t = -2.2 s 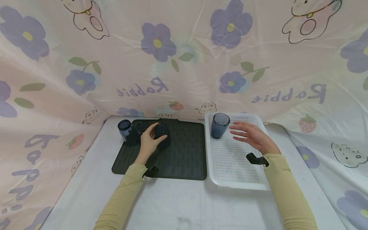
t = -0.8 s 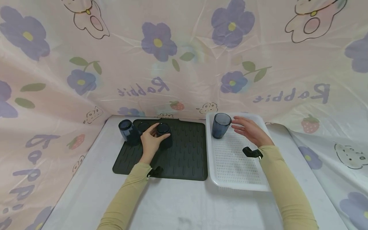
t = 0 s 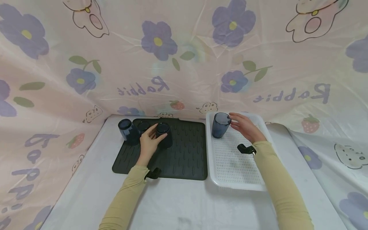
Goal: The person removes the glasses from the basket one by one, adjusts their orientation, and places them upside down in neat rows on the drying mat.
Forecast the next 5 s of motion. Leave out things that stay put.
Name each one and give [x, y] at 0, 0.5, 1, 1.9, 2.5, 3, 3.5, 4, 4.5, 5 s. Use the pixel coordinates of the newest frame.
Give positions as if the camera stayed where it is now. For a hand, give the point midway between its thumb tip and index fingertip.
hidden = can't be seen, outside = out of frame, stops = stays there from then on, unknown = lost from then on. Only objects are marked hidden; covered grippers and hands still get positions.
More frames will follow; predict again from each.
translucent blue drinking glass: [221, 125] [221, 125] [220, 125] [220, 126] [221, 127] [222, 130] [224, 134] [227, 136] [230, 135] [233, 131]
right hand: [233, 115] [231, 115] [227, 117] [225, 120] [225, 122] [226, 126] [228, 129] [231, 131] [236, 129] [238, 125]

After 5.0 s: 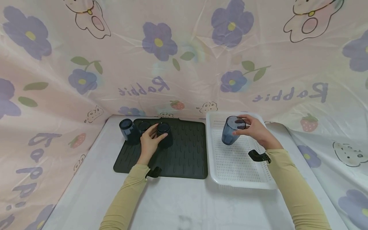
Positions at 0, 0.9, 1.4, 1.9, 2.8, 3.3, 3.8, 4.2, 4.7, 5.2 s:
translucent blue drinking glass: [232, 130] [230, 124] [225, 122] [219, 121] [208, 123] [201, 123] stops
left hand: [163, 129] [163, 129] [163, 129] [163, 129] [163, 129] [162, 129] [161, 129] [165, 126] [177, 128] [183, 128]
right hand: [238, 124] [239, 118] [234, 116] [229, 116] [218, 117] [212, 117] [212, 117] [212, 117] stops

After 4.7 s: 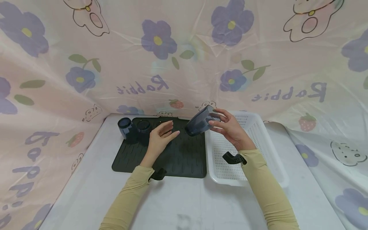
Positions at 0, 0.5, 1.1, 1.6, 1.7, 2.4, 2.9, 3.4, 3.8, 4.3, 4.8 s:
translucent blue drinking glass: [200, 121] [199, 122] [198, 122] [198, 123] [199, 123] [199, 125] [196, 127] [191, 129] [184, 127] [179, 127] [179, 129]
left hand: [176, 127] [182, 128] [188, 130] [191, 130] [191, 130] [190, 130] [185, 129] [181, 129] [175, 125] [174, 123] [177, 124]
right hand: [214, 115] [214, 116] [213, 117] [213, 117] [213, 117] [212, 121] [210, 125] [208, 129] [217, 130] [228, 130] [229, 131]

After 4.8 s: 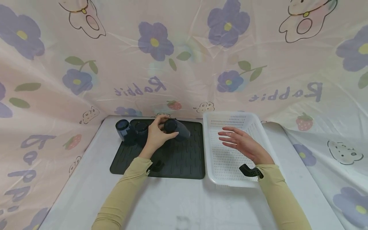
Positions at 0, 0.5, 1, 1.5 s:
left hand: [175, 125] [178, 128] [179, 130] [181, 132]

